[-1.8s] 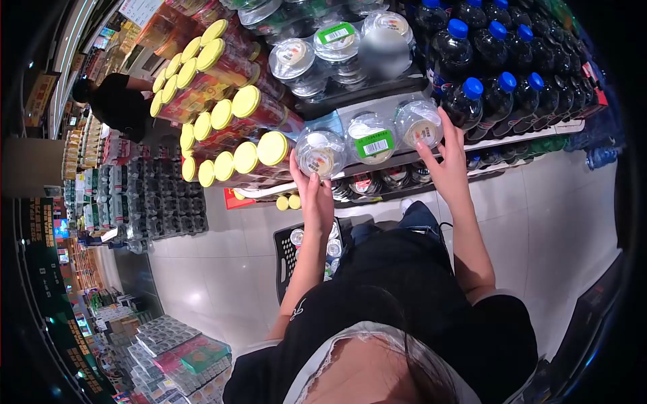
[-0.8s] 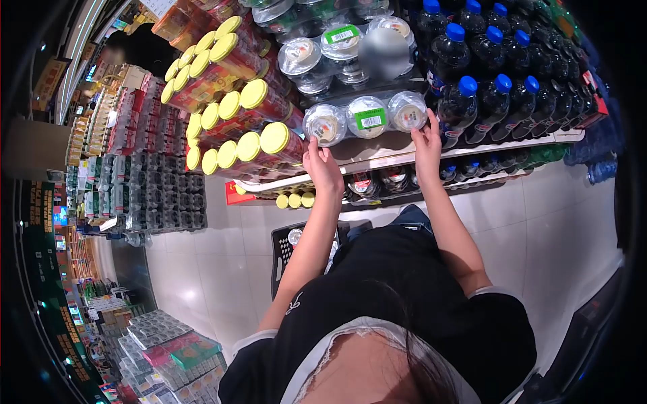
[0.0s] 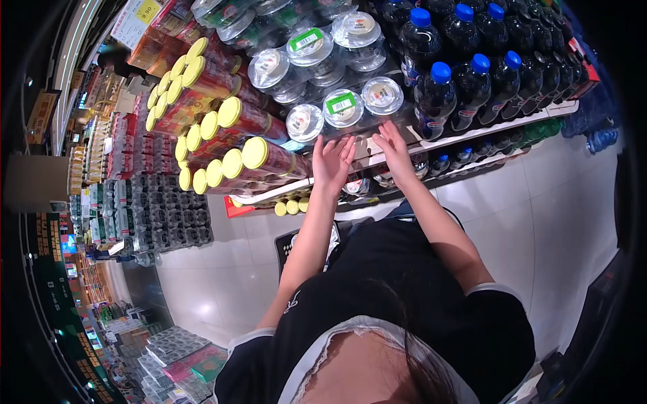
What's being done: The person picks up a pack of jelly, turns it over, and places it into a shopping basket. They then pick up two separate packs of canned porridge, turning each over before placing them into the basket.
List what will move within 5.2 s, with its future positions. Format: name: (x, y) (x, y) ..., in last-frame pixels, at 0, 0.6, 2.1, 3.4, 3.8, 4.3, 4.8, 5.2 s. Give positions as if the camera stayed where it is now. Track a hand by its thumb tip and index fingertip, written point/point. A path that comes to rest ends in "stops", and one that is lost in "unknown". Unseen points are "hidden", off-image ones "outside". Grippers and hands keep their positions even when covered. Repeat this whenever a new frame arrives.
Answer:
three-cup jelly pack with green label: hidden hidden (324, 273) (314, 289) (296, 273) (362, 254) (395, 230) (380, 210)
left hand: (318, 136)/(341, 136) (313, 113)/(341, 118) (318, 271)/(318, 274) (324, 286)/(307, 282) (290, 290)/(271, 281) (287, 284)/(302, 249) (313, 259)/(333, 236) (296, 249)/(319, 230)
right hand: (374, 135)/(387, 121) (360, 131)/(384, 113) (357, 173)/(342, 149) (311, 220)/(306, 202) outside unknown

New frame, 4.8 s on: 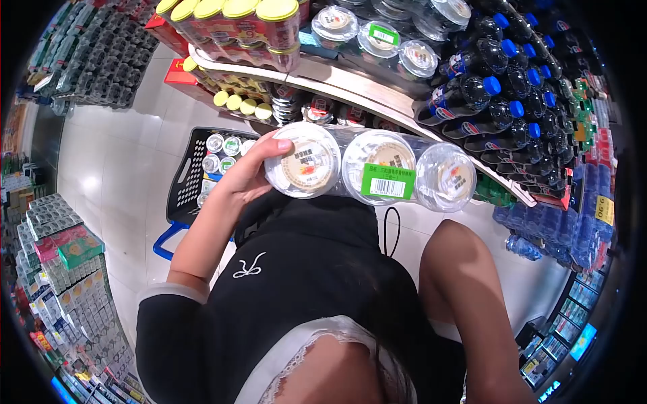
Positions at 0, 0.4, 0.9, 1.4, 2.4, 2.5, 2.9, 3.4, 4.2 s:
three-cup jelly pack with green label: (378, 168) (374, 139) (367, 140) (365, 143) (357, 125) (362, 110) (362, 93) (361, 83) (366, 79)
left hand: (286, 142)/(311, 133) (268, 120)/(300, 117) (268, 129)/(294, 123) (266, 135)/(293, 128) (281, 87)/(297, 90) (286, 75)/(305, 77) (320, 82)/(329, 90) (325, 64)/(334, 68) (242, 137)/(251, 139)

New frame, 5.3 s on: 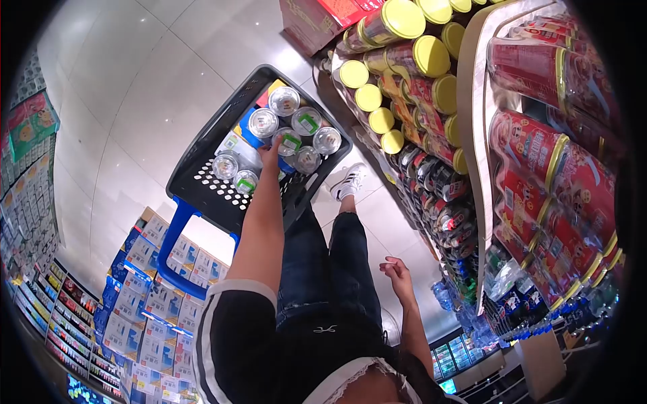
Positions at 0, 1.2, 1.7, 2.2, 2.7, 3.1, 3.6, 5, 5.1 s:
three-cup jelly pack with green label: (286, 141) (433, 377) (458, 403) (497, 366) (496, 346) (498, 350) (542, 314) (548, 299) (548, 300)
left hand: (279, 136)/(268, 142) (364, 371)/(393, 311) outside/(509, 387) (481, 368)/(499, 325) (483, 344)/(491, 328) (485, 360)/(499, 329) (537, 306)/(534, 297) (541, 287)/(534, 280) (539, 290)/(532, 281)
right hand: (386, 265)/(386, 259) (438, 393)/(489, 320) (446, 371)/(490, 358) (484, 376)/(491, 350) (485, 345)/(479, 335) (487, 341)/(483, 331) (526, 315)/(525, 303) (527, 297)/(520, 285) (527, 298)/(521, 285)

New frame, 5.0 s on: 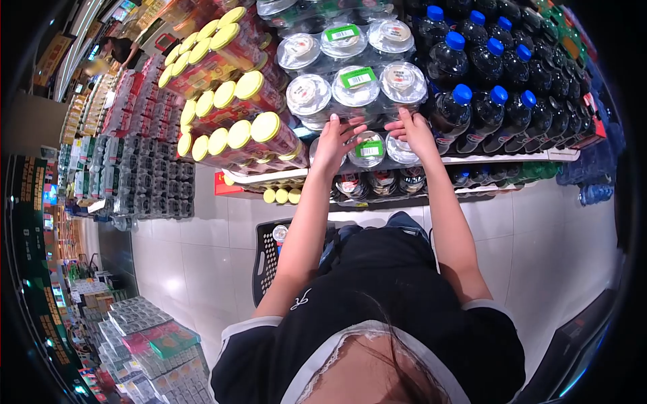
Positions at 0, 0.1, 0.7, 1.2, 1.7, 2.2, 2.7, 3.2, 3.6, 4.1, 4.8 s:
three-cup jelly pack with green label: hidden hidden (295, 232) (295, 232) (296, 231) (291, 233) (272, 247) (205, 270) (196, 272) (263, 235) (305, 203)
left hand: (332, 115)/(352, 115) (333, 117)/(351, 117) (308, 217)/(320, 227) (303, 268)/(309, 268) (288, 229)/(294, 244) (285, 234)/(288, 241) (264, 256)/(271, 247) (202, 290)/(206, 245) (184, 264)/(181, 231) (217, 269)/(218, 203) (292, 245)/(282, 220)
right hand: (402, 107)/(397, 118) (400, 108)/(396, 117) (342, 206)/(339, 205) (323, 238)/(325, 242) (344, 240)/(346, 245) (338, 251)/(341, 255) (323, 256)/(324, 249) (267, 298)/(241, 248) (284, 310)/(251, 257) (374, 176)/(325, 181) (396, 182)/(351, 193)

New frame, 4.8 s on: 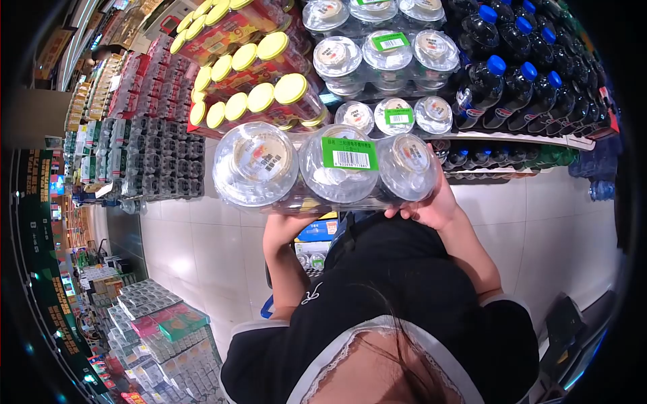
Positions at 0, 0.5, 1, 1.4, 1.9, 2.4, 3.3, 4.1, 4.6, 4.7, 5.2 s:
three-cup jelly pack with green label: (340, 166) (348, 164) (343, 171) (340, 185) (339, 189) (395, 158) (395, 105) stops
left hand: (322, 214)/(311, 187) (317, 205)/(306, 186) (311, 202)/(298, 183) (312, 229)/(298, 194) (308, 218)/(288, 192) (369, 201)/(357, 170) (333, 116)/(360, 117) (362, 123)/(382, 126) (367, 120)/(383, 120) (366, 120)/(382, 121) (363, 122)/(377, 122)
right hand: (435, 147)/(387, 158) (431, 157)/(388, 174) (432, 154)/(386, 175) (435, 158)/(389, 174) (453, 160)/(398, 173) (462, 155)/(437, 148) (454, 118)/(450, 120) (457, 111)/(448, 116) (458, 116)/(448, 113) stops

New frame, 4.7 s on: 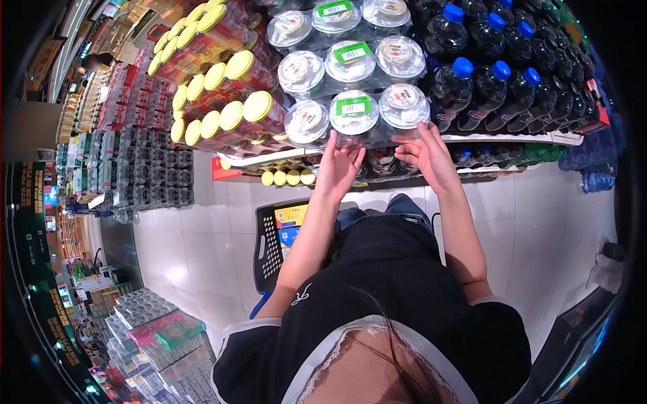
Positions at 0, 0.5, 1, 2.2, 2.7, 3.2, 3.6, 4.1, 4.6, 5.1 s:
three-cup jelly pack with green label: (354, 115) (355, 114) (358, 116) (353, 120) (352, 122) outside outside outside hidden hidden
left hand: (330, 132)/(349, 131) (328, 135)/(344, 133) (332, 136)/(348, 137) (288, 147)/(306, 142) (285, 146)/(284, 132) (271, 24)/(259, 31) (287, 31)/(262, 33) (254, 111)/(231, 100) (292, 253)/(292, 254) (293, 262)/(284, 261)
right hand: (422, 124)/(416, 121) (422, 125)/(416, 121) (419, 125)/(415, 125) (424, 116)/(404, 124) (430, 142)/(425, 121) outside/(378, 1) outside (365, 42)/(384, 27) (291, 231)/(289, 225) (311, 247)/(312, 245)

